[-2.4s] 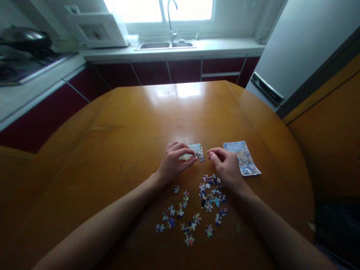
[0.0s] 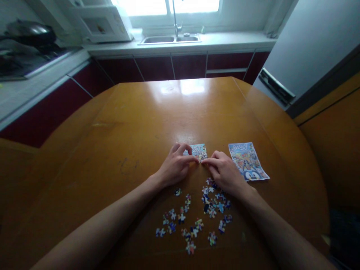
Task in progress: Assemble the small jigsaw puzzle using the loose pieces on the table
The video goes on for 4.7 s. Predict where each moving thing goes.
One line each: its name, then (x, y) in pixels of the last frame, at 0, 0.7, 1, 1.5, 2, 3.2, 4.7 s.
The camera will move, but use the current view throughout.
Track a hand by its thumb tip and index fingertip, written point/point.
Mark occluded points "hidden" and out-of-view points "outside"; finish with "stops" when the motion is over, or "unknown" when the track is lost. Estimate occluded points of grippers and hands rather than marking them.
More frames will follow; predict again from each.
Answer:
left hand: (185, 161)/(199, 163) (184, 158)/(194, 157) (184, 157)/(194, 158) (183, 157)/(193, 159) (181, 154)/(191, 157) (183, 155)/(193, 156) (180, 150)/(189, 149)

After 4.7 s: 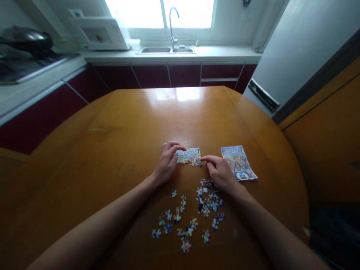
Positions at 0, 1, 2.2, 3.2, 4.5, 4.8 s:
small multicolored jigsaw piece: hidden hidden hidden (207, 181) (193, 173) (190, 164)
right hand: (207, 162)/(199, 162) (215, 166)/(208, 167) (212, 176)/(209, 177) (208, 180)/(206, 181) (197, 173)/(197, 174) (194, 165)/(192, 165)

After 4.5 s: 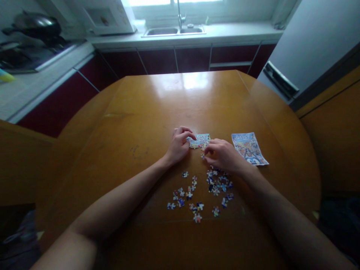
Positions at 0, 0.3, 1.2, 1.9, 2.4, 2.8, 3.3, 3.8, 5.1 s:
small multicolored jigsaw piece: (203, 156) (200, 148) stops
left hand: (186, 141)/(195, 141) (186, 142)/(195, 141) (199, 150)/(199, 149) (198, 151)/(199, 150) (198, 150)/(199, 149) (187, 141)/(194, 141) (188, 141)/(194, 142) (187, 140)/(193, 142) (184, 138)/(192, 141)
right hand: (207, 157)/(206, 158) (203, 149)/(201, 149) (215, 141)/(211, 142) (215, 143)/(210, 143) (213, 144)/(209, 145) (208, 151)/(201, 150) (209, 152)/(199, 149) (211, 147)/(203, 146) (217, 141)/(212, 141)

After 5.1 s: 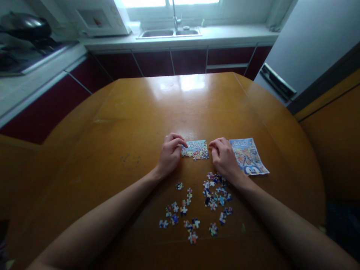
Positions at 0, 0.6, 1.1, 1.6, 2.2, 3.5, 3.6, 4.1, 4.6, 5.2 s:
small yellowish jigsaw piece: (189, 191) (189, 191) (189, 191) (189, 191) (189, 191) (193, 189) (192, 189) (193, 186) (192, 186) (191, 158)
right hand: (214, 148)/(209, 148) (208, 153)/(202, 151) (202, 159)/(196, 159) (215, 147)/(209, 147) (216, 147)/(210, 146) (196, 197)/(202, 191) (198, 188)/(198, 190) (195, 188)/(198, 187) (196, 187)/(195, 187) (194, 159)/(193, 159)

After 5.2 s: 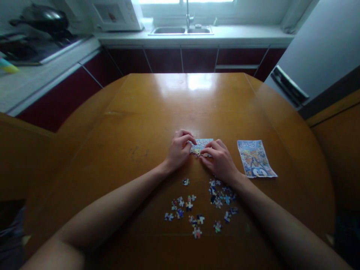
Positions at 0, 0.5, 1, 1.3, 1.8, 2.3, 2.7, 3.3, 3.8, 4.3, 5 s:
left hand: (189, 142)/(196, 145) (189, 142)/(195, 146) (189, 142)/(195, 146) (189, 143)/(196, 146) (189, 143)/(195, 146) (188, 143)/(195, 146) (188, 143)/(195, 146) (188, 142)/(195, 146) (184, 140)/(190, 145) (186, 147)/(191, 152) (183, 154)/(191, 155)
right hand: (201, 156)/(201, 156) (204, 158)/(198, 159) (204, 159)/(196, 156) (203, 159)/(195, 157) (209, 155)/(200, 156) (220, 147)/(212, 148) (225, 144)/(218, 145) (221, 145)/(214, 145) (222, 146)/(215, 144) (224, 156)/(217, 157) (223, 161)/(212, 151)

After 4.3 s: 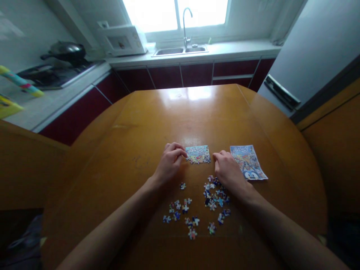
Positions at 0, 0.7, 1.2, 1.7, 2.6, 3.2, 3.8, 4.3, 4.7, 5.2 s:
small blue-green jigsaw piece: (183, 186) (183, 186) (183, 186) (183, 186) (183, 186) (183, 186) (184, 188) (188, 186) (195, 173) (194, 169)
left hand: (182, 154)/(186, 159) (180, 161)/(187, 161) (177, 159)/(185, 162) (183, 165)/(193, 163) (174, 155)/(180, 153) (174, 155)/(180, 153) (174, 154)/(180, 153) (174, 155)/(180, 154) (189, 169)/(193, 164) (192, 171)/(193, 168)
right hand: (218, 161)/(212, 163) (216, 167)/(207, 157) (216, 165)/(207, 157) (215, 164)/(207, 157) (221, 155)/(217, 154) (210, 163)/(206, 164) (188, 191)/(186, 190) (189, 187)/(190, 187) (197, 174)/(195, 175) (196, 169)/(197, 169)

